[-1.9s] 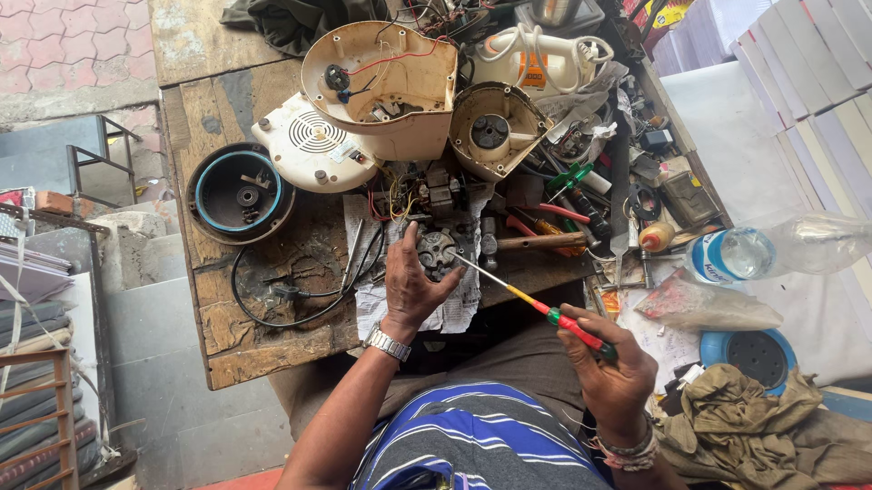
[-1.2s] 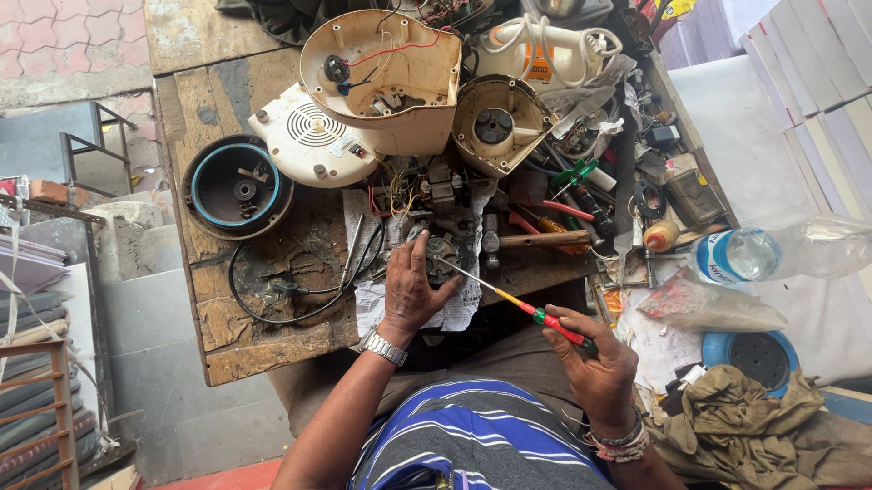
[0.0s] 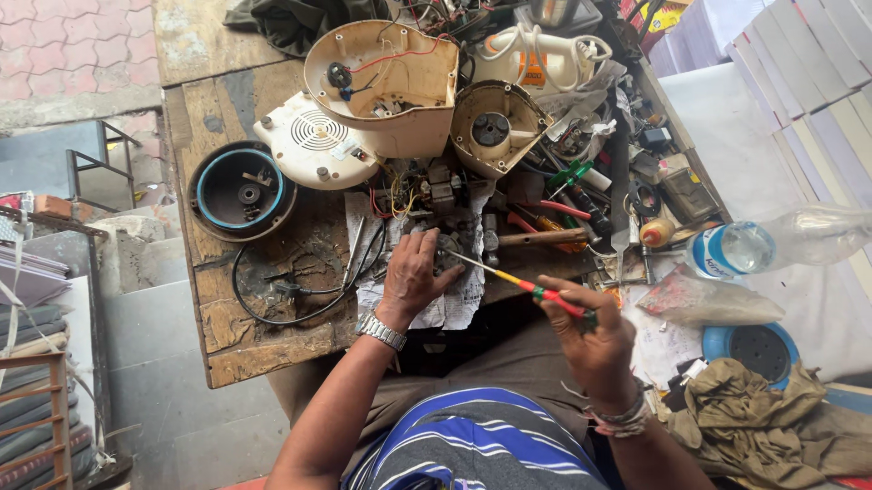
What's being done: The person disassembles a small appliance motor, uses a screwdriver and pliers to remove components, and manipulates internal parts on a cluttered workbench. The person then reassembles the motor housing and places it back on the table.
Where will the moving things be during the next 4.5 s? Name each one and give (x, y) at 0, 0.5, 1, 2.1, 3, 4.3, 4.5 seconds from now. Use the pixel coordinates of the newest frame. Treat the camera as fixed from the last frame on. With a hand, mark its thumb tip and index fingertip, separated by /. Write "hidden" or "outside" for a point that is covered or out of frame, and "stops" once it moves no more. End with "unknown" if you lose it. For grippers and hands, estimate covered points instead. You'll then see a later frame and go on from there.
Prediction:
red and green screwdriver: (522, 283) (541, 299) (550, 289) (520, 289) (517, 290) (509, 290) (508, 289)
red-handled pliers: (537, 212) (537, 212) (537, 212) (537, 212) (537, 212) (526, 200) (542, 193)
left hand: (459, 271)/(435, 229) (446, 285)/(449, 224) (452, 260)/(417, 212) (463, 265)/(441, 224) (477, 281)/(483, 265) (492, 257)/(475, 277) (492, 255)/(478, 274)
right hand: (549, 306)/(565, 293) (569, 320)/(583, 309) (590, 318)/(606, 305) (544, 312)/(556, 302) (541, 313)/(551, 294) (554, 197)/(558, 191) (575, 194)/(580, 186)

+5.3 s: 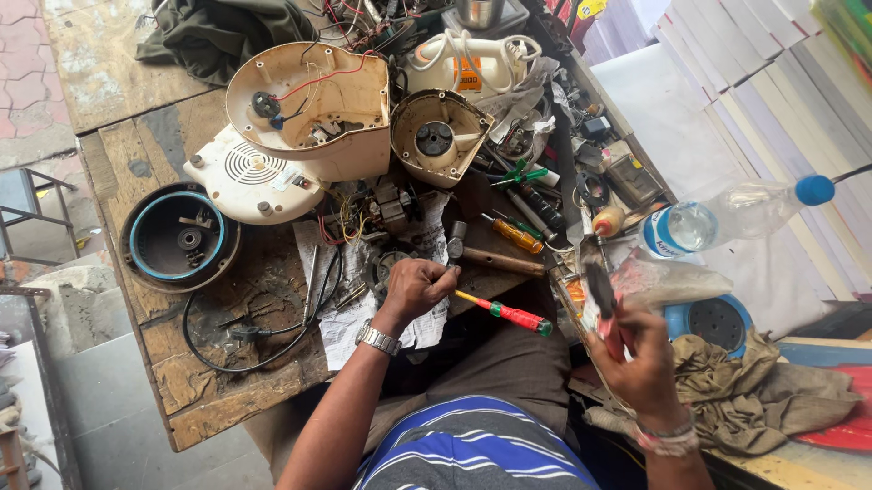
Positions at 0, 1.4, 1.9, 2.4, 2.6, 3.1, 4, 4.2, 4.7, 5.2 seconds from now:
red and green screwdriver: (477, 301) (478, 301) (465, 295) (463, 293) (463, 292) (463, 290) (451, 282) (459, 295) (459, 306) (445, 294)
red-handled pliers: (604, 302) (591, 346) (609, 340) (715, 445) (753, 456) (758, 468) (659, 372) (629, 364) (619, 355) (525, 351)
left hand: (457, 267)/(445, 289) (471, 268)/(454, 280) (501, 285)/(489, 303) (496, 279)/(489, 298) (495, 277)/(488, 296) (490, 272)/(482, 294) (470, 262)/(467, 279) (490, 282)/(482, 301) (496, 305)/(474, 318) (486, 291)/(466, 304)
right hand: (593, 328)/(614, 311) (533, 337)/(557, 320) (572, 333)/(591, 328) (683, 394)/(709, 389) (718, 410)/(740, 402) (720, 427)/(768, 429) (603, 344)/(642, 335) (584, 344)/(622, 330) (578, 346)/(600, 336) (525, 363)/(538, 350)

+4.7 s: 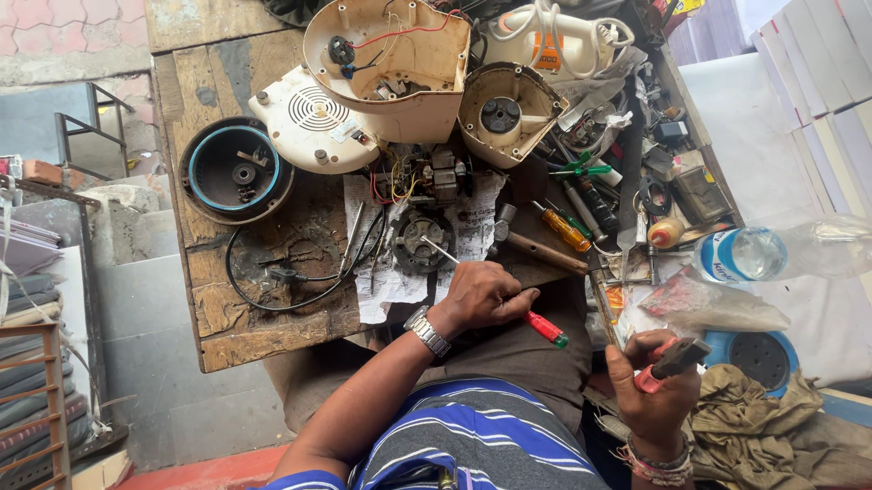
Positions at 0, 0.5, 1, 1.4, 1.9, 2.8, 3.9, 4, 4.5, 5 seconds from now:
red and green screwdriver: (496, 290) (483, 276) (492, 276) (491, 282) (544, 302) (552, 305) (564, 293) (560, 291) (534, 292) (523, 281)
red-handled pliers: (664, 366) (551, 345) (601, 331) (578, 317) (654, 339) (650, 337) (715, 358) (712, 356) (650, 340) (630, 319)
left hand: (535, 295)/(508, 304) (526, 280)/(502, 290) (525, 273)/(502, 285) (435, 243)/(421, 217) (431, 254)/(394, 203) (370, 218)/(410, 217) (440, 260)/(416, 204) (439, 260)/(422, 204) (441, 265)/(429, 206) (445, 269)/(425, 214)
right hand: (611, 350)/(638, 345) (547, 359)/(563, 348) (550, 330)/(573, 317) (527, 318)/(548, 306) (587, 321)/(613, 314) (592, 321)/(618, 313) (630, 325)/(658, 320) (627, 326)/(665, 318) (581, 317)/(615, 309) (573, 306)/(602, 295)

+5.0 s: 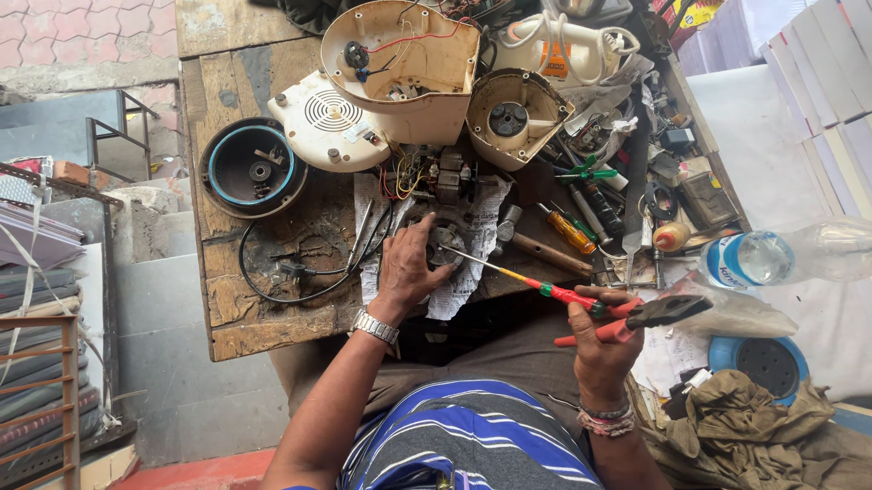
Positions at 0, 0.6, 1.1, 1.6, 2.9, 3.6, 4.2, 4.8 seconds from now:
red and green screwdriver: (525, 280) (524, 274) (526, 272) (512, 265) (505, 254) (480, 242) (498, 198) (462, 309)
red-handled pliers: (631, 320) (632, 296) (634, 292) (600, 306) (670, 315) (682, 297) (606, 263) (590, 230)
left hand: (449, 268)/(431, 213) (497, 262)/(489, 257) (525, 257)/(495, 272) (515, 248)/(491, 265) (498, 233)/(476, 252) (475, 227)/(459, 252) (485, 197)/(484, 221) (463, 315)/(460, 309)
right hand: (574, 306)/(604, 295) (579, 296)/(601, 286) (583, 296)/(606, 284) (589, 334)/(598, 327) (624, 307)/(637, 301) (631, 298)/(646, 285) (590, 298)/(620, 249) (520, 318)/(522, 279)

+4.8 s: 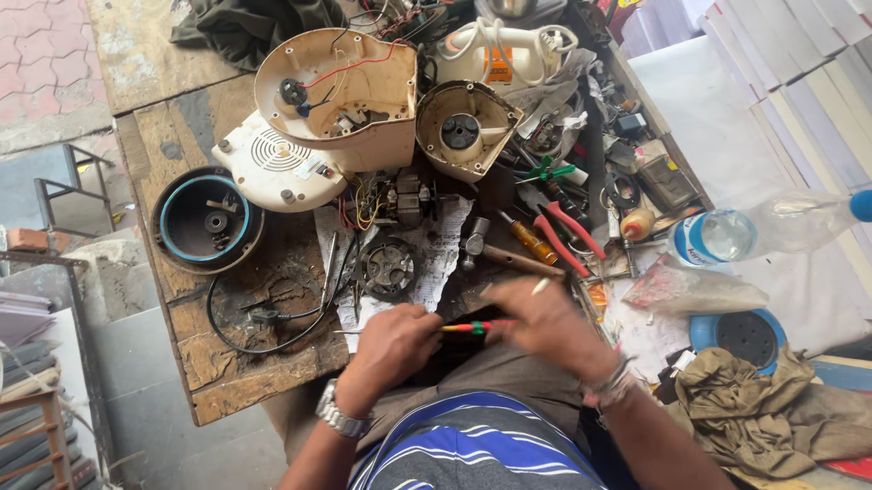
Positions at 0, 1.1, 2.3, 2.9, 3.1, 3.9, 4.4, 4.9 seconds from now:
red and green screwdriver: (439, 328) (517, 204) stops
wooden-handled hammer: (511, 259) (511, 259) (511, 259) (511, 259) (511, 259) (511, 259) (506, 257) (526, 270)
stained sheet of printed paper: (407, 271) (407, 271) (405, 286) (415, 277) (413, 279) (388, 287) stops
left hand: (440, 335)/(436, 329) (401, 273)/(372, 236) (356, 262)/(376, 263) (352, 264)/(371, 260) (371, 254)/(381, 249) (455, 282)/(453, 268) (475, 286)/(457, 266) (477, 276)/(467, 261)
right hand: (496, 329)/(492, 290) (486, 277)/(500, 272) (443, 288)/(435, 280) (437, 316)/(436, 306) (457, 308)/(455, 296) (473, 278)/(481, 265) (498, 264)/(505, 246) (518, 273)/(536, 261)

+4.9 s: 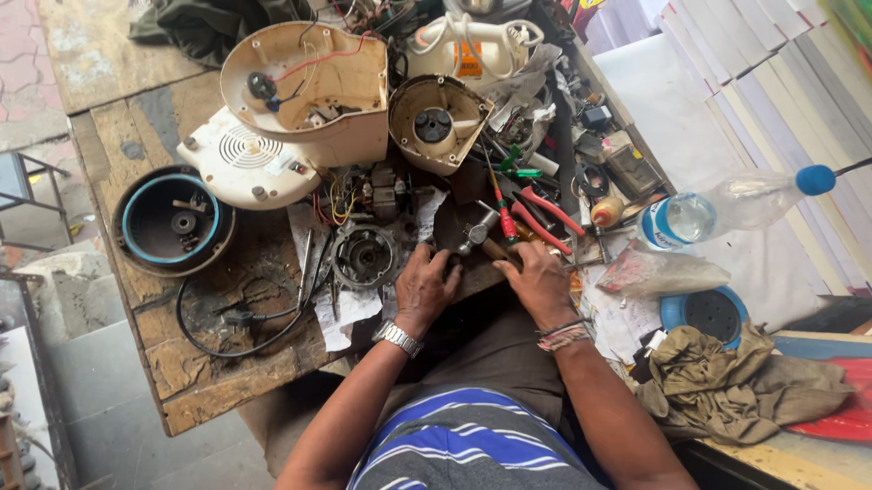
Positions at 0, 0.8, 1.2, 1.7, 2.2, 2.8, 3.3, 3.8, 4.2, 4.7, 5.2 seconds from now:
red and green screwdriver: (497, 192) (537, 182) (499, 167) hidden hidden hidden hidden (511, 178) stops
right hand: (499, 263)/(515, 251) (550, 207)/(542, 198) (500, 183)/(493, 169) (495, 145)/(493, 142) (512, 136)/(509, 139) (501, 158)/(505, 147) (502, 156)/(509, 148) (531, 227)/(540, 210) (495, 229)/(507, 211) (490, 244)/(508, 209) (468, 235)/(479, 207)

